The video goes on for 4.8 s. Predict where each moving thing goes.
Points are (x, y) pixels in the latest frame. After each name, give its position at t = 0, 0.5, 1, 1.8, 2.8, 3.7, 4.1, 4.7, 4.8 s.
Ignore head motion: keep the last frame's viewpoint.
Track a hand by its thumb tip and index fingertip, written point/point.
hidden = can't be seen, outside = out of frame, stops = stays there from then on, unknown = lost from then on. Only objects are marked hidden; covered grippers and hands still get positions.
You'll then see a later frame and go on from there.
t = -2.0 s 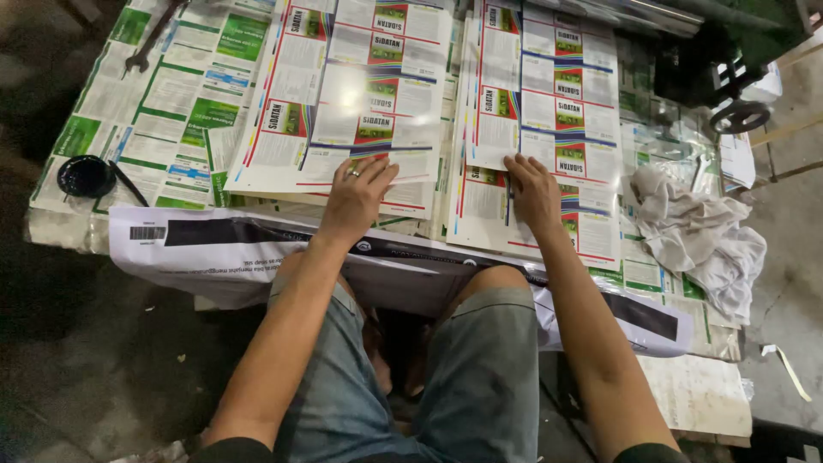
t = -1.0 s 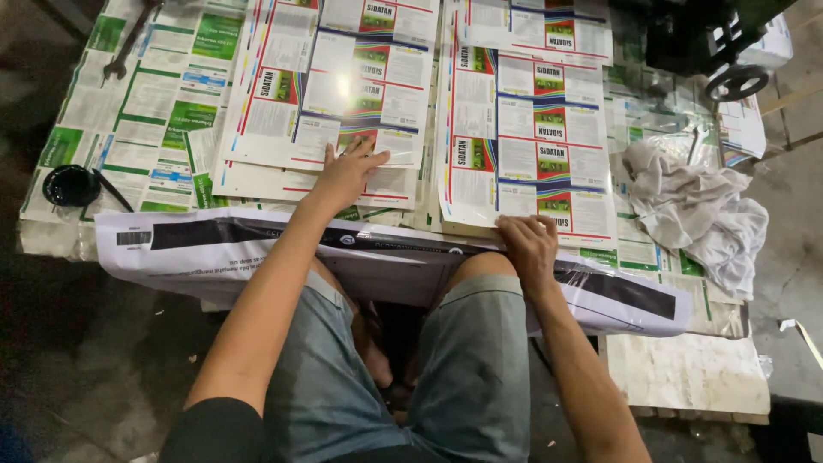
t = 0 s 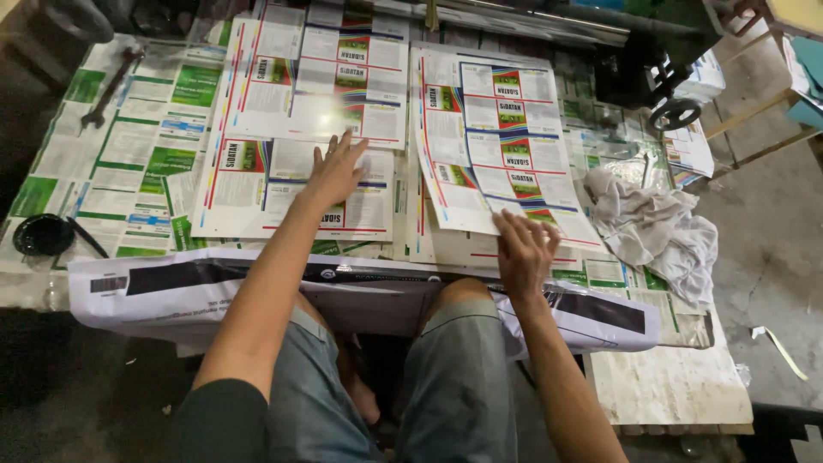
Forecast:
printed label sheet: (499, 141) (524, 164) (514, 142) (516, 75) (516, 75) hidden hidden hidden hidden
printed label sheet: hidden hidden (505, 247) (505, 247) (525, 171) (513, 173) (504, 146) (507, 115) (507, 110)
printed label sheet: (321, 67) (349, 53) (349, 53) hidden hidden hidden hidden hidden hidden
printed label sheet: (301, 183) (335, 202) (322, 197) (308, 145) (394, 134) (337, 118) stops
printed label sheet: hidden hidden hidden hidden (324, 220) (324, 220) (305, 180) (315, 147) (319, 146)
left hand: (363, 172)/(366, 140) (350, 251)/(351, 219) (347, 236)/(350, 216) (332, 231)/(350, 204) (334, 198)/(347, 173) (355, 259)/(352, 206) (335, 242)/(342, 217) (334, 233)/(336, 222) (333, 227)/(334, 223)
right hand: (501, 233)/(497, 215) (487, 248)/(487, 226) (486, 225)/(484, 202) (469, 235)/(481, 196) (487, 269)/(488, 260) (501, 252)/(496, 233) (489, 238)/(487, 217) (488, 193)/(486, 174) (488, 189)/(488, 168)

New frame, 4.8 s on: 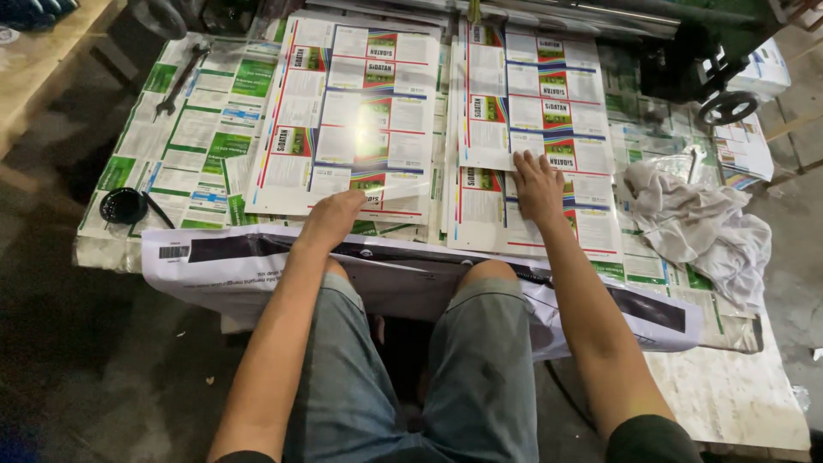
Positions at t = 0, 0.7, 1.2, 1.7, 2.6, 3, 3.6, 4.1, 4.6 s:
printed label sheet: (535, 90) (535, 54) (535, 54) hidden hidden hidden hidden hidden hidden
printed label sheet: (532, 213) (532, 213) (540, 161) (503, 113) (514, 141) (506, 116) (523, 89) (540, 65) (540, 65)
printed label sheet: (350, 113) (345, 115) (348, 83) (343, 64) (348, 25) (348, 25) hidden hidden hidden
printed label sheet: hidden hidden (326, 188) (326, 188) (326, 188) (339, 118) (343, 108) (345, 117) (350, 97)
left hand: (363, 205)/(363, 201) (354, 198)/(371, 183) (366, 170)/(372, 161) (371, 143)/(377, 137) (375, 221)/(379, 192) (379, 202)/(379, 199) (380, 187)/(388, 171) (375, 210)/(386, 198) (377, 186)/(390, 176)
right hand: (516, 174)/(517, 153) (503, 252)/(504, 225) (506, 261)/(503, 244) (504, 232)/(521, 231) (508, 238)/(508, 234) (511, 206)/(511, 200) (506, 177)/(502, 159) (492, 260)/(499, 231) (491, 261)/(498, 235)

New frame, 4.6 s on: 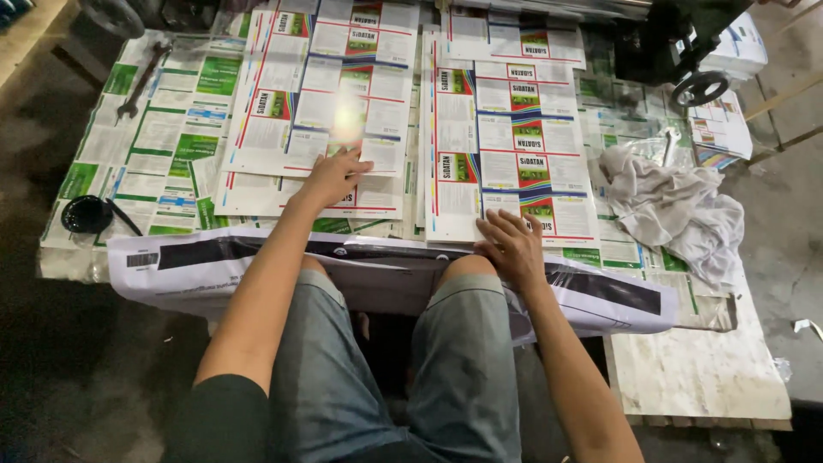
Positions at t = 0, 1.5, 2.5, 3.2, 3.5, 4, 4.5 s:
printed label sheet: (511, 144) (486, 116) (484, 64) (503, 38) (503, 38) hidden hidden
printed label sheet: hidden hidden (493, 156) (493, 156) (510, 126) (500, 113) (489, 99)
printed label sheet: (327, 87) (322, 28) hidden hidden hidden hidden hidden
printed label sheet: (309, 197) (309, 197) (317, 101) (324, 94) (323, 83) (322, 67) (318, 46)
left hand: (359, 178)/(372, 167) (359, 214)/(362, 183) (359, 191)/(363, 179) (356, 190)/(365, 176) (357, 170)/(365, 162) (356, 151)/(365, 144) (355, 139)/(367, 110)
right hand: (476, 248)/(481, 222) (487, 215)/(492, 217) (471, 158)/(459, 136) (478, 241)/(479, 215) (489, 228)/(488, 221) (488, 229)/(493, 226) (489, 198)/(487, 193)

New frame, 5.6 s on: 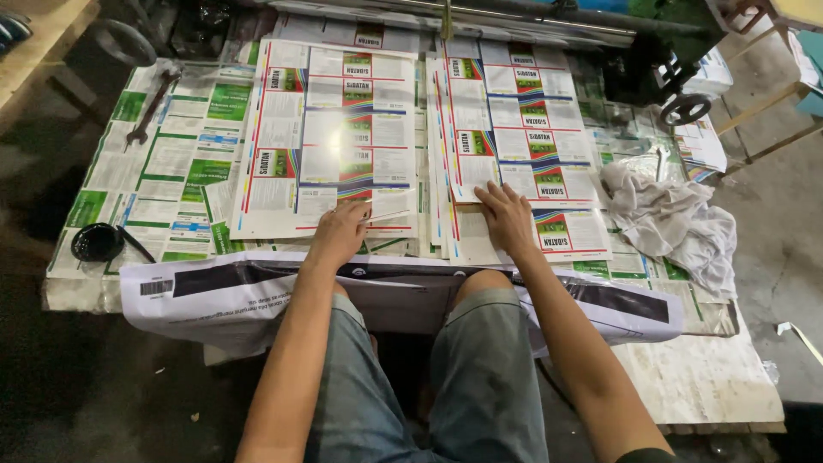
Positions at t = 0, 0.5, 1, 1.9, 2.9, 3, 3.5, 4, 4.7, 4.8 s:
printed label sheet: (519, 118) (517, 102) (518, 85) hidden hidden hidden hidden hidden hidden hidden
printed label sheet: (534, 234) (534, 234) (534, 182) (521, 148) (522, 148) (523, 139) (509, 101) (507, 63) stops
printed label sheet: hidden hidden hidden hidden hidden hidden (510, 185) (510, 185) (516, 158) (514, 148)
printed label sheet: (332, 139) (337, 126) (347, 138) (342, 99) (349, 45) (349, 45) (349, 45) hidden hidden hidden
printed label sheet: hidden hidden hidden (331, 188) (331, 188) (325, 163) (328, 119) (329, 112) (333, 107) (333, 97)
left hand: (363, 224)/(369, 204) (357, 201)/(368, 185) (368, 226)/(381, 207) (373, 182)/(382, 164) (369, 238)/(372, 210) (368, 225)/(369, 213) (369, 215)/(373, 198) (361, 222)/(380, 199) (366, 197)/(379, 179) (366, 192)/(379, 175)
right hand: (481, 207)/(476, 189) (474, 185)/(476, 158) (506, 258)/(499, 241) (512, 249)/(505, 218) (495, 233)/(497, 205) (491, 227)/(493, 199) (487, 188)/(486, 162) (478, 260)/(477, 213) (487, 248)/(494, 246) (492, 246)/(492, 241)

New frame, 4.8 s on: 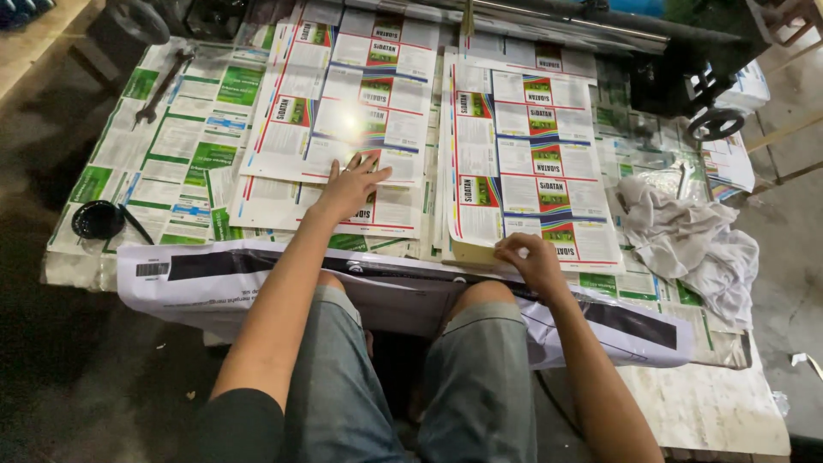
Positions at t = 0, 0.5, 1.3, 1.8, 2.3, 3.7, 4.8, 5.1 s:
printed label sheet: (530, 159) (521, 124) (530, 121) (530, 101) (531, 79) hidden hidden hidden
printed label sheet: hidden (523, 223) (523, 223) (523, 223) (523, 223) (519, 133) (525, 116) (526, 99)
printed label sheet: (345, 93) (344, 70) (367, 30) (367, 30) hidden hidden hidden hidden
printed label sheet: (324, 208) (324, 208) (337, 140) (344, 116) (343, 117) (342, 66) (369, 15) (369, 15)
printed label sheet: hidden hidden hidden hidden hidden (321, 173) (337, 120) (341, 115)
left hand: (375, 189)/(390, 173) (384, 167)/(391, 136) (369, 229)/(374, 205) (363, 201)/(374, 178) (369, 219)/(384, 196) (382, 172)/(384, 131) (373, 221)/(376, 209) (369, 219)/(374, 200)
right hand: (499, 254)/(501, 249) (527, 195)/(529, 191) (498, 214)/(492, 194) (495, 180)/(494, 158) (494, 266)/(490, 235) (525, 215)/(526, 206) (506, 203)/(492, 186) (499, 182)/(494, 169)

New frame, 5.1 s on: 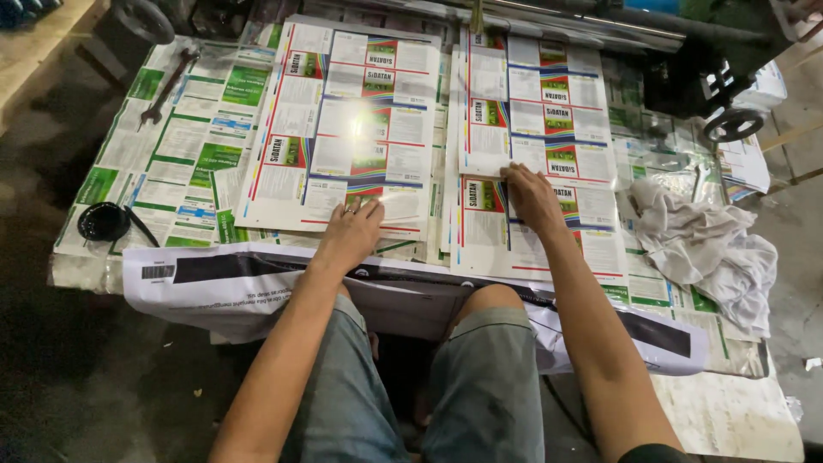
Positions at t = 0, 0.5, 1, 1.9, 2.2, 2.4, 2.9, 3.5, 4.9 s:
printed label sheet: (538, 103) (546, 83) (546, 83) hidden hidden hidden hidden hidden hidden
printed label sheet: (540, 225) (540, 225) (566, 209) (546, 162) (542, 163) (545, 156) (538, 120) (536, 85) hidden
printed label sheet: hidden hidden hidden hidden hidden hidden (531, 232) (531, 232) (528, 148)
printed label sheet: (345, 123) (347, 128) (351, 122) (360, 77) (372, 65) (372, 65) (372, 65) hidden hidden
printed label sheet: hidden hidden hidden (340, 180) (340, 180) (340, 180) (349, 139) (338, 131) (351, 84)
left hand: (375, 227)/(380, 207) (376, 225)/(390, 206) (378, 211)/(391, 194) (389, 185)/(391, 153) (386, 251)/(387, 205) (384, 244)/(386, 207) (376, 229)/(383, 208) (379, 227)/(390, 204) (388, 168)/(395, 140)
right hand: (508, 186)/(503, 173) (500, 274)/(499, 241) (514, 292)/(516, 271) (546, 258)/(536, 229) (523, 262)/(513, 237) (517, 244)/(511, 219) (503, 204)/(508, 178) (486, 274)/(489, 218) (525, 250)/(518, 229)

